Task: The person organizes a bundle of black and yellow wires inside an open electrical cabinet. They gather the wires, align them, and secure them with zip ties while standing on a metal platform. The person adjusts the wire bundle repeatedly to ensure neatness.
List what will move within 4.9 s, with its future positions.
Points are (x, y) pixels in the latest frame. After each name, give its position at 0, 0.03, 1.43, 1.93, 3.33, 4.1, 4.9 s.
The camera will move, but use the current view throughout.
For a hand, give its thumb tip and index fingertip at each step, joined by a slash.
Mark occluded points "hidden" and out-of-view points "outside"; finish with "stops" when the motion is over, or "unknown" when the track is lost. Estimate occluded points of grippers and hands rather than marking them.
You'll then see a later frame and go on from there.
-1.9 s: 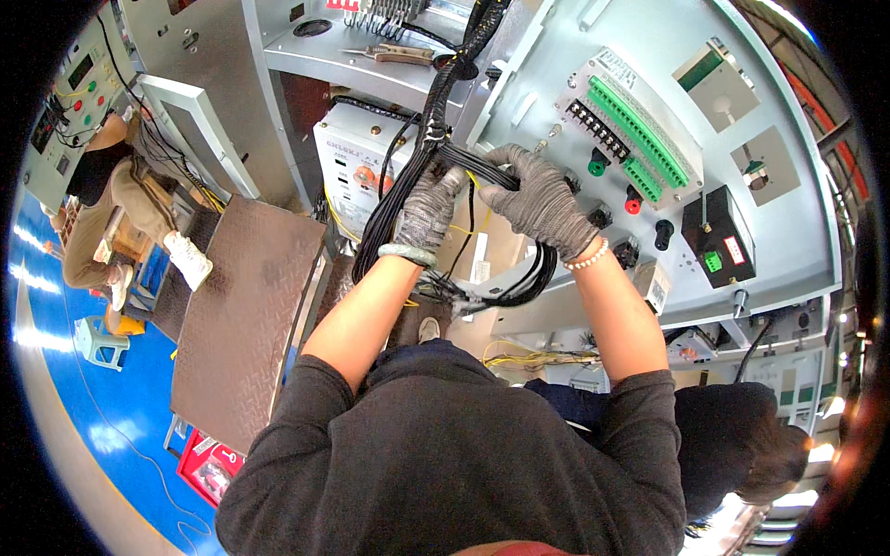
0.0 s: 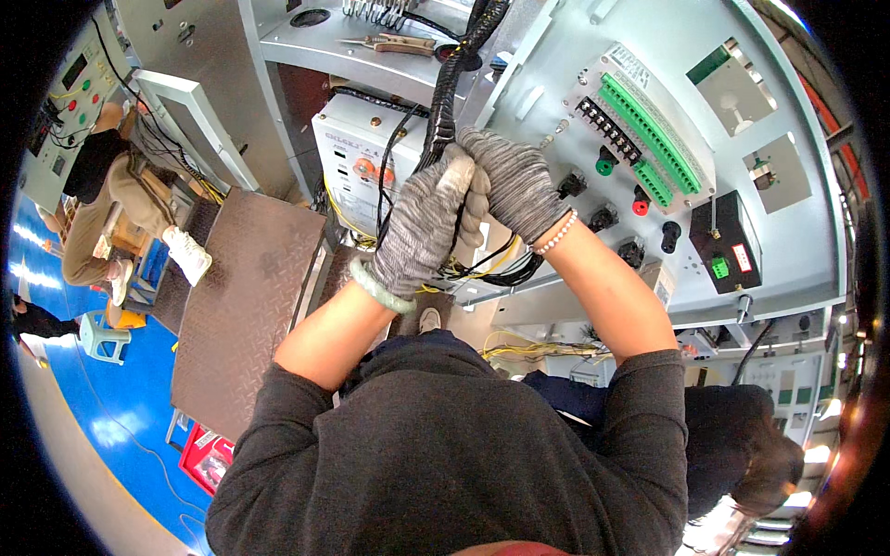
black and yellow wire bundle: (439, 150) (438, 149) (420, 135) (412, 135) (425, 141) (432, 150) (439, 155)
black spiral wrap strip: (459, 229) (462, 235) (446, 247) (461, 234) (515, 254) hidden (466, 242)
left hand: (462, 161)/(479, 188) (462, 164)/(480, 193) (450, 146)/(458, 147) (432, 159)/(441, 158) (452, 177)/(446, 181) (441, 184)/(448, 167) (463, 178)/(467, 189)
right hand: (470, 158)/(460, 146) (470, 158)/(460, 149) (455, 227)/(462, 217) (442, 182)/(459, 180) (525, 351)/(535, 342) (474, 225)/(479, 192) (479, 206)/(482, 189)

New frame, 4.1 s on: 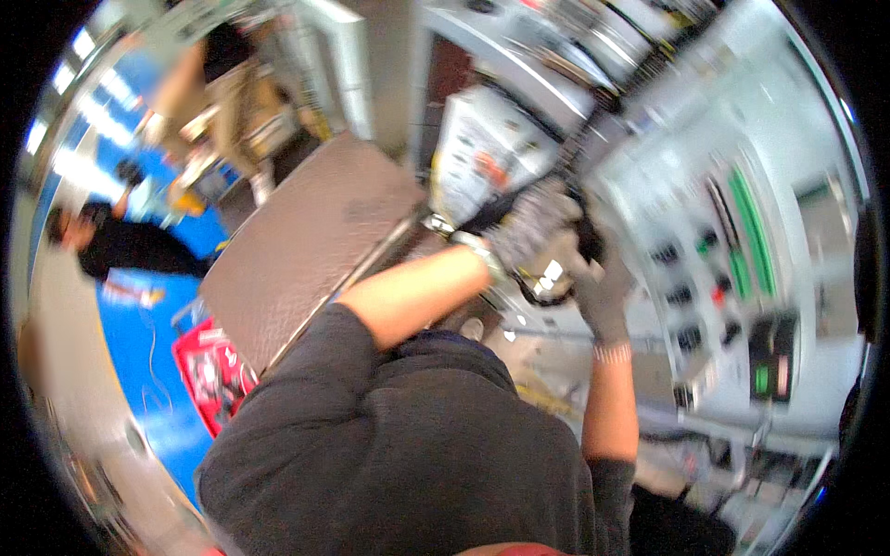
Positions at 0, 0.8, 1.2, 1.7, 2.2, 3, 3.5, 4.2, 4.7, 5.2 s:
black spiral wrap strip: hidden (559, 266) (547, 263) (590, 233) (573, 258) (533, 290) (544, 277) (595, 245) (558, 304) (562, 370)
left hand: (562, 207)/(574, 196) (584, 210)/(582, 222) (583, 214)/(580, 233) (584, 232)/(585, 240) (576, 203)/(577, 212) (576, 225)/(586, 209) (568, 218)/(569, 216) (599, 248)/(596, 264) (575, 211)/(575, 220) (583, 218)/(582, 216)
right hand: (576, 255)/(591, 229) (588, 240)/(595, 228) (587, 234)/(601, 205) (596, 214)/(597, 209) (589, 263)/(594, 246) (579, 323)/(591, 312) (577, 240)/(588, 231) (584, 229)/(591, 218) (571, 336)/(578, 319) (542, 449)/(547, 442)

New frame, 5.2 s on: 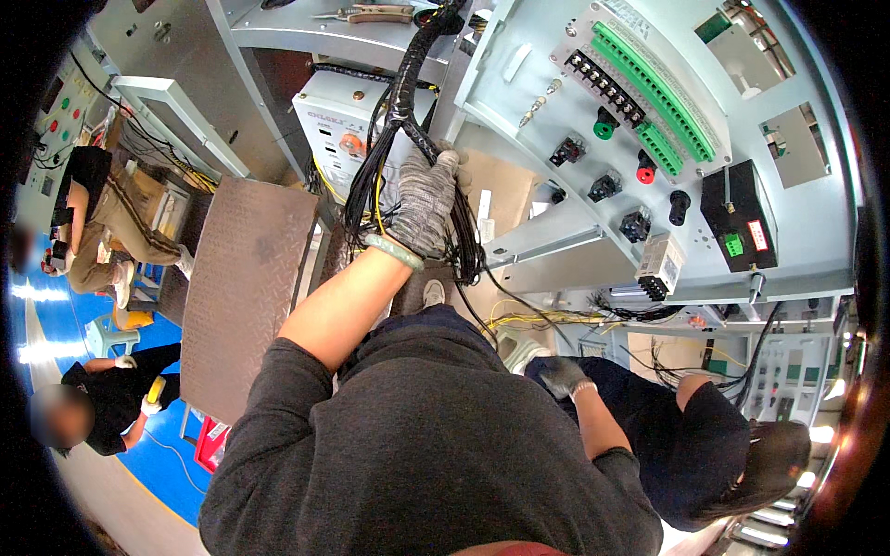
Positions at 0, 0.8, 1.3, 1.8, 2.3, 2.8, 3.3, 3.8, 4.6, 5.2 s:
black and yellow wire bundle: (400, 122) (425, 123) (463, 99) (497, 54) (537, 32) (520, 45) (515, 37) (517, 31) (515, 30) (508, 34)
black spiral wrap strip: (521, 302) (481, 178) (425, 98) stops
left hand: (454, 154)/(453, 152) (481, 187)/(482, 179) (462, 112)/(460, 80) (484, 83)/(488, 32) (517, 66)/(524, 31) (502, 72)/(504, 32) (510, 69)/(498, 28) (509, 62)/(493, 26) (514, 77)/(500, 25) (573, 126)/(525, 75)
right hand: (548, 375)/(550, 366) (500, 174)/(497, 139) (539, 91)/(522, 64) outside outside outside outside outside outside outside

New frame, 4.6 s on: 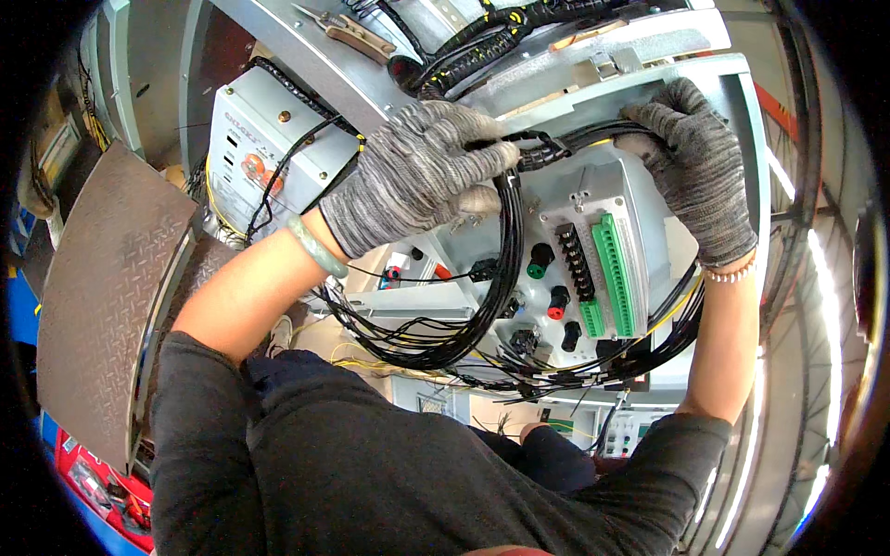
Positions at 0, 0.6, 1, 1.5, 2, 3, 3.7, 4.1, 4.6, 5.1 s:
black and yellow wire bundle: (517, 161) (507, 161) (508, 157) (532, 141) (543, 147) (530, 155) (512, 144) (538, 151) (527, 161) (557, 165)
left hand: (488, 205)/(510, 153) (527, 280)/(496, 203) (524, 282)/(502, 218) (528, 240)/(507, 200) (532, 234)/(522, 207) (447, 138)/(458, 87) (483, 161)/(490, 115) (542, 176)/(537, 121) (576, 142)/(562, 122) (590, 157)/(563, 123)
right hand: (635, 147)/(635, 115) (632, 147)/(635, 115) (639, 141)/(636, 116) (659, 137)/(649, 107) (665, 135)/(660, 104) (665, 150)/(654, 111) (657, 143)/(648, 106) (644, 147)/(645, 123) (647, 152)/(644, 128) (681, 169)/(685, 131)

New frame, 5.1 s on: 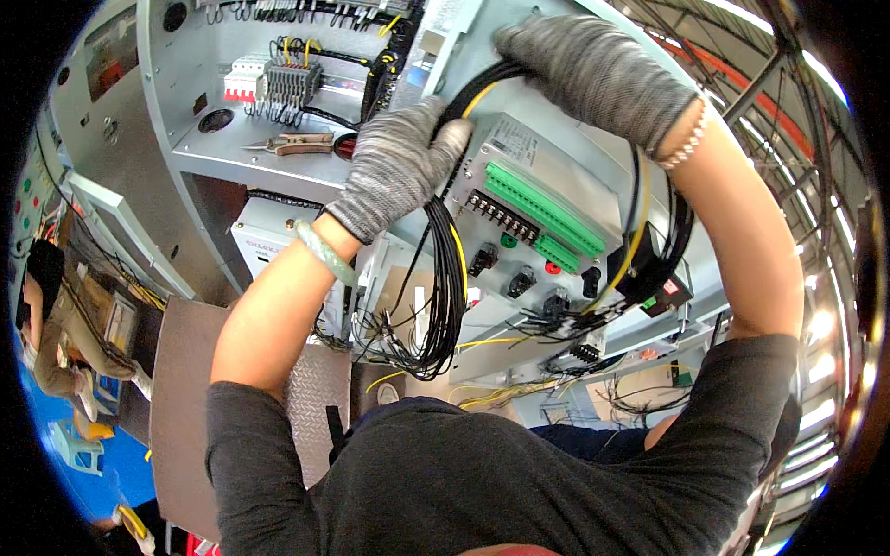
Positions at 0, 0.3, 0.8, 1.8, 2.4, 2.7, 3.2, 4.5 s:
black and yellow wire bundle: (442, 153) (438, 151) (454, 135) (446, 133) (383, 152) (370, 161) (391, 135) (401, 173)
black spiral wrap strip: (416, 257) (416, 257) (416, 257) (392, 299) (440, 204) (429, 244) (431, 208) (394, 223)
left hand: (467, 127)/(440, 116) (456, 124)/(433, 124) (465, 120)/(450, 125) (460, 123)/(453, 111) (424, 113)/(423, 125) (392, 109)/(406, 107) (416, 146)/(416, 120) (432, 138)/(436, 159)
right hand: (540, 76)/(511, 46) (657, 202)/(650, 180) (745, 20)/(742, 1) (489, 111)/(486, 102) (436, 121)/(443, 128) (430, 134)/(435, 121) (415, 99)/(401, 79) (410, 87)/(408, 119)

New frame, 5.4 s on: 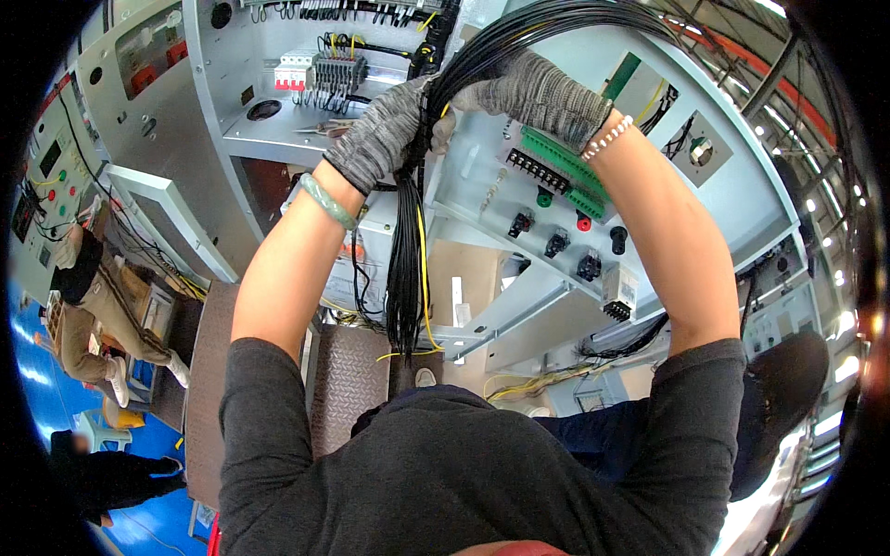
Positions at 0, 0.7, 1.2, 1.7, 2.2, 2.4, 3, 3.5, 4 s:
black and yellow wire bundle: (417, 146) (406, 136) (398, 142) (401, 150) (399, 143) (403, 142) (433, 132) (457, 122) (481, 123)
black spiral wrap strip: (421, 188) (486, 238) (505, 253) (478, 236) (447, 223) (442, 234) (456, 177) (477, 177) (493, 194)
left hand: (445, 95)/(455, 101) (436, 100)/(442, 99) (409, 79)/(433, 87) (436, 89)/(446, 96) (434, 95)/(434, 98) (430, 98)/(432, 88) (449, 136)/(440, 115) (471, 127)/(453, 100) (493, 130)/(484, 93)
right hand: (458, 103)/(453, 85) (464, 120)/(472, 122) (558, 436)/(563, 423) (540, 371)/(543, 366) (433, 124)/(435, 130) (452, 132)/(452, 117) (457, 93)/(442, 80) (470, 79)/(463, 64) (494, 60)/(493, 49)

